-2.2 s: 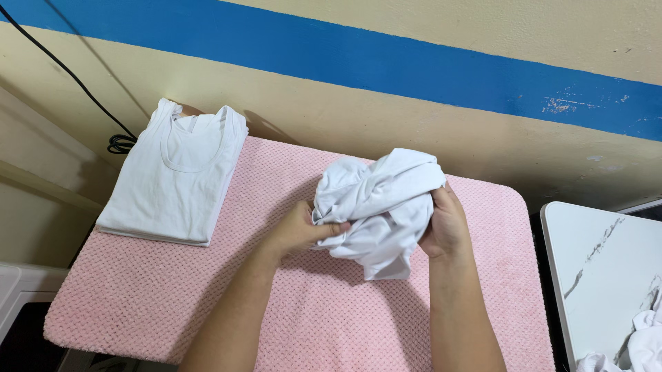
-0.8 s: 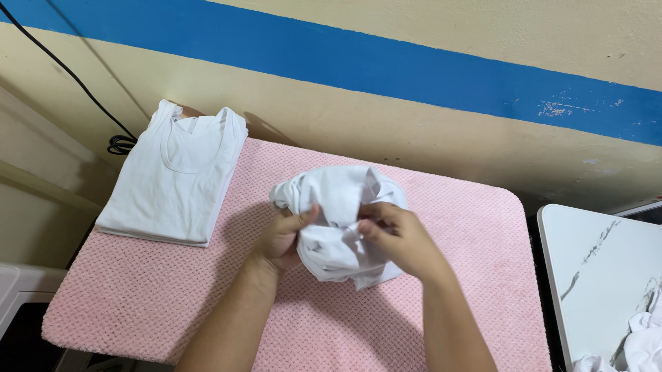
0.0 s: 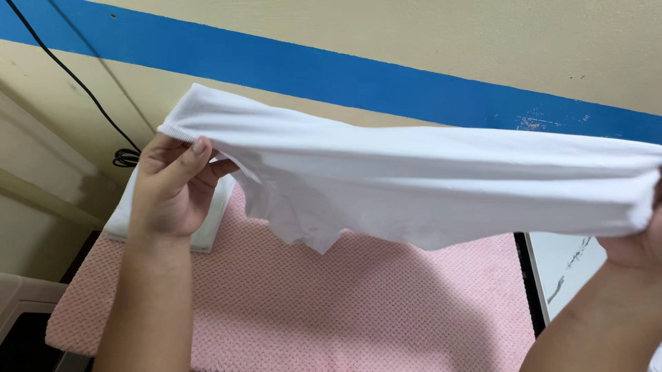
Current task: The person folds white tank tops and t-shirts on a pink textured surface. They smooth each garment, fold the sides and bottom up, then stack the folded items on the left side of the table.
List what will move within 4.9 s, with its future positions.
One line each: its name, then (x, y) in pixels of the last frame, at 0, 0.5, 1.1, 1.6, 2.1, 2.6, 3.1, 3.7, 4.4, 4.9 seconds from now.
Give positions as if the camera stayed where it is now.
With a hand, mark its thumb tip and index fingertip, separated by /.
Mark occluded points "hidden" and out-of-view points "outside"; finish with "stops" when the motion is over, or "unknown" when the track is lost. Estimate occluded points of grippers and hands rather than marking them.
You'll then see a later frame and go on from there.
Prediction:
white t-shirt: (398, 181) (367, 231) (370, 236) (364, 231) (378, 223) (397, 271) (395, 302) (362, 304) (363, 308) (389, 326)
left hand: (205, 136)/(212, 118) (306, 202)/(296, 167) (281, 243)/(283, 234) (268, 221)/(267, 209) (248, 211)/(260, 198) (206, 224)/(214, 213) (233, 184)/(239, 182) (275, 243)/(294, 231) (279, 237)/(284, 230) (208, 218)/(219, 214)
right hand: (660, 159)/(607, 135) (473, 192)/(450, 188) (445, 272)/(442, 237) (456, 260)/(455, 257) (537, 250)/(521, 239) (641, 331)/(637, 309) (574, 256)/(580, 240) (483, 274)/(486, 255) (498, 268)/(497, 258) (603, 332)/(615, 330)

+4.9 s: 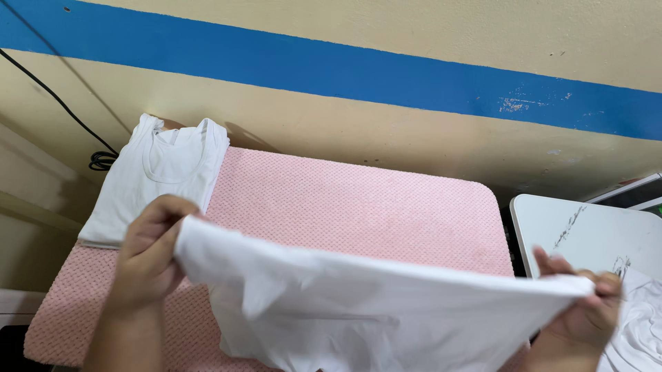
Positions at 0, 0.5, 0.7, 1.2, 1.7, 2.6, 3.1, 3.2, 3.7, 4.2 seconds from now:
white t-shirt: (372, 315) (350, 292) (346, 290) (358, 282) (347, 268) (349, 246) (350, 249) (350, 249) (346, 246) (350, 253)
left hand: (181, 223)/(192, 217) (263, 209)/(268, 186) (261, 225)/(278, 194) (238, 154)/(241, 144) (289, 174)/(274, 160) (267, 149)/(260, 140) (252, 241)/(229, 227) (249, 273)/(226, 271) (208, 262)/(204, 257) (240, 328)/(229, 289)
right hand: (586, 302)/(597, 299) (481, 235)/(488, 223) (469, 237)/(477, 223) (504, 226)/(514, 214) (464, 206)/(472, 196) (452, 185)/(468, 173) (465, 291)/(483, 264) (474, 321)/(489, 294) outside/(498, 332) outside/(481, 354)

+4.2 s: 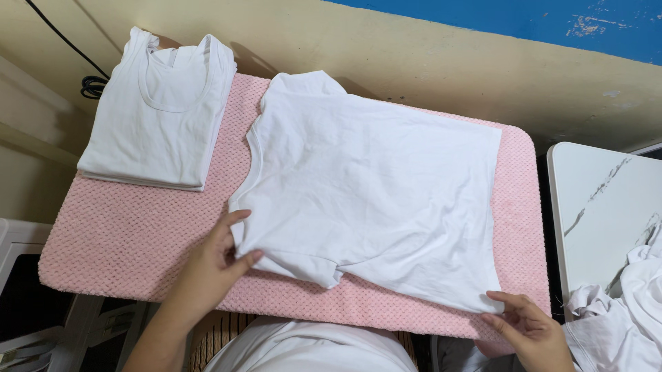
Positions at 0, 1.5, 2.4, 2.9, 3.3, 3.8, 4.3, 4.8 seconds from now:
white t-shirt: (369, 191) (394, 115) (430, 8) (357, 144) (363, 207) stops
left hand: (255, 261)/(242, 223) (189, 3)/outside outside (152, 206)/(176, 203) (232, 312)/(240, 310) (223, 244)/(225, 238) (236, 235)/(221, 223) (264, 141)/(245, 123)
right hand: (489, 321)/(491, 294) (612, 155)/(629, 128) outside (618, 219)/(641, 185) (508, 313)/(502, 290) (496, 298)/(495, 279) (475, 221)/(488, 224) (481, 150)/(492, 155)

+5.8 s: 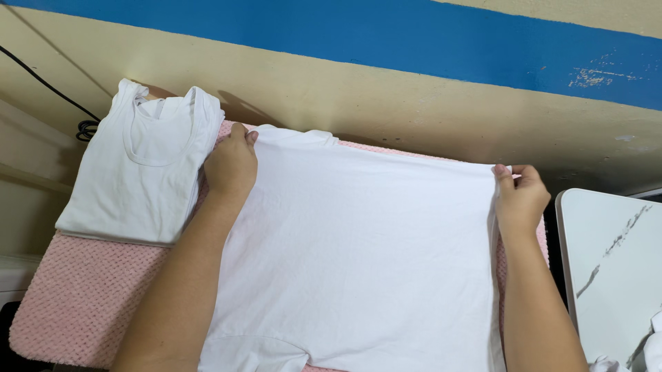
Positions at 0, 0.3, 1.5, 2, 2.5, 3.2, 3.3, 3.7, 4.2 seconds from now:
white t-shirt: (360, 258) (355, 259) (364, 262) (355, 262) (355, 264) (356, 262) (357, 263) (349, 265) (345, 264)
left hand: (253, 134)/(243, 140) (255, 139)/(245, 139) (284, 174)/(281, 151) (395, 229)/(394, 197) (395, 229)/(394, 196) (394, 228)/(392, 196) (396, 226)/(393, 195) (485, 212)/(476, 173) (497, 161)/(502, 160)
right hand: (497, 168)/(502, 176) (488, 168)/(502, 176) (510, 222)/(514, 221) (475, 213)/(481, 212) (483, 211)/(488, 208) (512, 221)/(518, 228) (497, 237)/(506, 246) (471, 289)/(485, 279) outside/(498, 334)

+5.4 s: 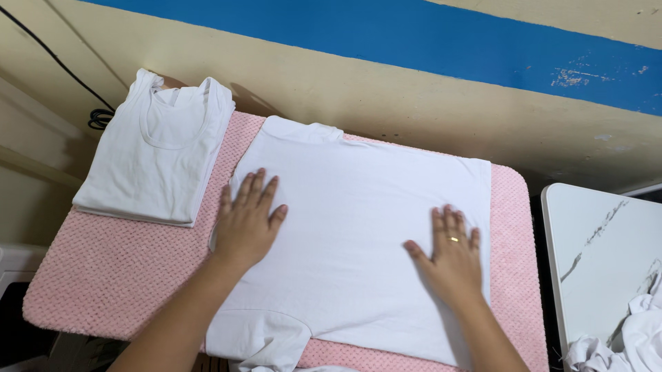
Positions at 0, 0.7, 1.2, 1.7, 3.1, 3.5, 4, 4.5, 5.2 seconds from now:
white t-shirt: (357, 243) (353, 238) (363, 243) (370, 243) (363, 210) (362, 212) (358, 212) (355, 210) (364, 210)
left hand: (283, 208)/(271, 178) (339, 294)/(341, 244) (244, 274)/(244, 235) (218, 349)/(238, 320) (218, 265)/(228, 244) (225, 283)/(225, 263) (334, 265)/(324, 222) (280, 261)/(253, 221) (284, 257)/(256, 218)
right hand: (405, 241)/(438, 209) (340, 319)/(373, 246) (457, 350)/(481, 295) (488, 302)/(495, 283) (486, 293)/(486, 284) (484, 295)/(484, 291) (327, 281)/(335, 241) (441, 265)/(478, 245) (274, 174)/(294, 149)

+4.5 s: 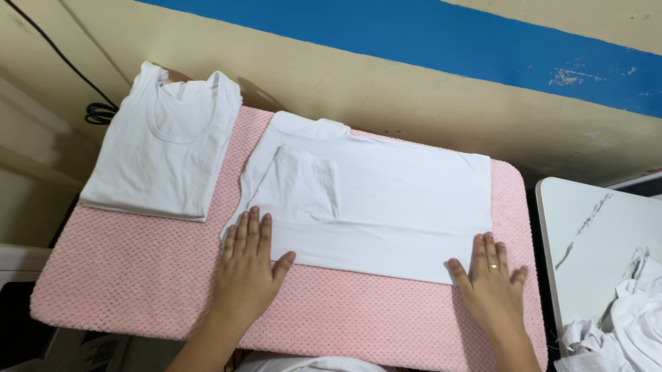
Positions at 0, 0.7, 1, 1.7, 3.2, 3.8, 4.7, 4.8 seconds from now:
white t-shirt: (364, 205) (374, 203) (372, 199) (369, 203) (362, 206) (370, 206) (371, 226) (371, 225)
left hand: (292, 254)/(264, 215) (296, 250)/(267, 212) (296, 249)/(269, 212) (291, 264)/(271, 212) (287, 105)/(272, 108) (285, 100)/(283, 84) (265, 203)/(252, 197) (264, 194)/(253, 185)
right hand: (446, 257)/(479, 237) (283, 169)/(302, 144) (287, 156)/(299, 145) (287, 254)/(282, 241) (478, 161)/(479, 159) (501, 179)/(503, 171) (495, 236)/(485, 231) (492, 230)/(487, 231)

